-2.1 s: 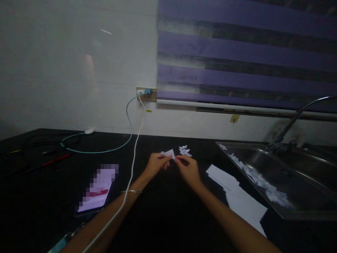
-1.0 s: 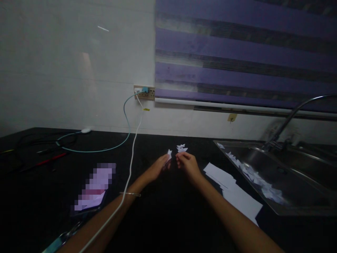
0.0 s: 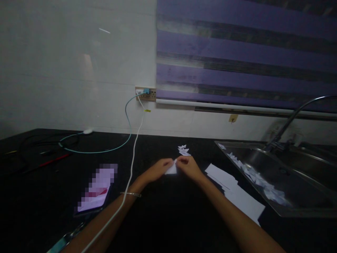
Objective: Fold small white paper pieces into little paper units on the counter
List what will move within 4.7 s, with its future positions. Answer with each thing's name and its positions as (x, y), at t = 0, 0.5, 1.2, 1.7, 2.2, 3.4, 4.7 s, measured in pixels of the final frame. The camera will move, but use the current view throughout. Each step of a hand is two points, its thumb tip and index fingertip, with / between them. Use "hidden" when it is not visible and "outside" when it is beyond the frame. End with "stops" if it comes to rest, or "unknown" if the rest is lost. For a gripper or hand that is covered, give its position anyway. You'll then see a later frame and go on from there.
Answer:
small folded white paper unit: (172, 169) (172, 165) (174, 168) (174, 168) (172, 168) (176, 160) (174, 164)
left hand: (173, 162)/(174, 169) (173, 160)/(170, 167) (174, 165)/(173, 170) (173, 166)/(173, 169) (171, 168)/(173, 170) (174, 158)/(175, 162) (173, 159)/(175, 174)
right hand: (176, 163)/(175, 165) (177, 157)/(175, 159) (175, 160)/(174, 162) (175, 160)/(175, 162) (173, 160)/(174, 163) (177, 161)/(176, 161) (176, 163)/(170, 158)

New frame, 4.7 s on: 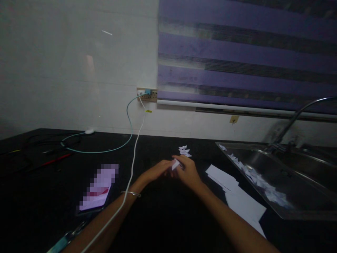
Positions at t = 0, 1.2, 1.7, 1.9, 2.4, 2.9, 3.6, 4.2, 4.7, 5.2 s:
small folded white paper unit: (175, 164) (176, 166) (172, 163) (172, 163) (172, 161) (170, 160) (168, 162) (175, 156) (174, 158) (174, 160)
left hand: (174, 160)/(176, 175) (173, 162)/(172, 170) (171, 157)/(169, 168) (171, 157)/(170, 168) (172, 158)/(169, 165) (176, 163)/(173, 170) (172, 164)/(171, 169) (172, 160)/(172, 156) stops
right hand: (177, 164)/(171, 158) (173, 164)/(173, 166) (173, 160)/(171, 164) (173, 161)/(172, 167) (175, 159)/(173, 163) (173, 163)/(173, 165) (173, 166)/(171, 161) (178, 158)/(178, 157) (178, 160)/(178, 156) (178, 158)/(175, 157)

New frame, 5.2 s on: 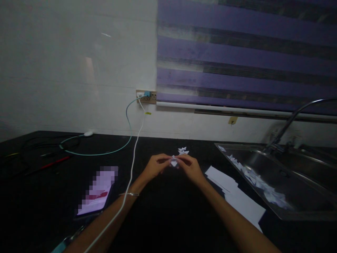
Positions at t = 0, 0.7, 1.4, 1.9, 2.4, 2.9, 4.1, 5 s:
left hand: (172, 161)/(173, 159) (172, 164)/(173, 162) (172, 161)/(172, 162) (172, 160)/(172, 160) (173, 160)/(171, 159) (174, 161)/(174, 159) (173, 160)/(173, 158) (173, 164)/(173, 172)

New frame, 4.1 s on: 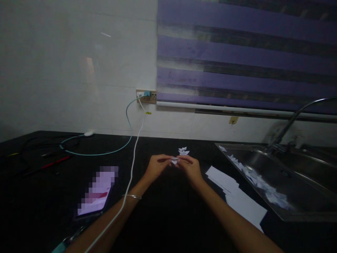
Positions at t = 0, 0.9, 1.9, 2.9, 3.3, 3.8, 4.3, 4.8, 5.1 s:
left hand: (173, 160)/(174, 158) (173, 164)/(173, 172) (175, 165)/(175, 171) (171, 157)/(173, 172) (176, 161)/(174, 171) (174, 159)/(173, 173) (177, 163)/(176, 170) (172, 157)/(175, 173) (174, 161)/(176, 174)
right hand: (177, 160)/(177, 158) (177, 161)/(176, 155) (174, 162)/(176, 165) (175, 166)/(176, 170) (176, 166)/(178, 168) (177, 166)/(176, 167) (175, 164)/(178, 167) (178, 164)/(179, 167) (177, 165)/(176, 168)

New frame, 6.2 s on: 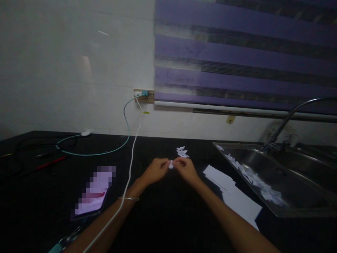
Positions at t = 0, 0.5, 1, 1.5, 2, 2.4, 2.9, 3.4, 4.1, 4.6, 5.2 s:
small folded white paper unit: (171, 164) (168, 159) (167, 160) (167, 158) (169, 163) (169, 162) (169, 159) (180, 154) (181, 158) stops
left hand: (171, 162)/(168, 171) (165, 151)/(167, 157) (165, 152)/(167, 157) (168, 156)/(167, 166) (171, 160)/(169, 169) (170, 160)/(168, 169) (171, 159)/(170, 168) (170, 158)/(169, 158) (172, 164)/(171, 164) (172, 165)/(171, 165) (172, 166)/(171, 168)
right hand: (173, 163)/(173, 165) (171, 163)/(172, 166) (171, 162)/(170, 165) (171, 162)/(170, 164) (173, 162)/(172, 165) (173, 161)/(173, 164) (173, 162)/(173, 162) (182, 158)/(181, 159) (188, 158)/(185, 156) (189, 157)/(186, 151) (222, 183)/(218, 175)

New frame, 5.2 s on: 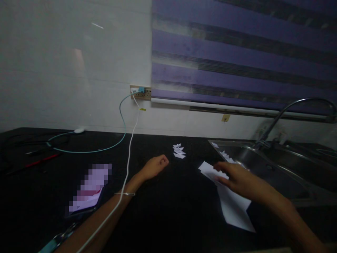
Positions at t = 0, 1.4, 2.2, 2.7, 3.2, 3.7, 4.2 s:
white rectangular paper sheet: (233, 195) (236, 197) (213, 166) (156, 152) (163, 157) stops
right hand: (216, 178)/(213, 170) (247, 215)/(244, 201) (231, 174)/(227, 169) (167, 162)/(163, 161) (167, 165)/(165, 166) (171, 158)/(169, 161) (166, 161)/(165, 162)

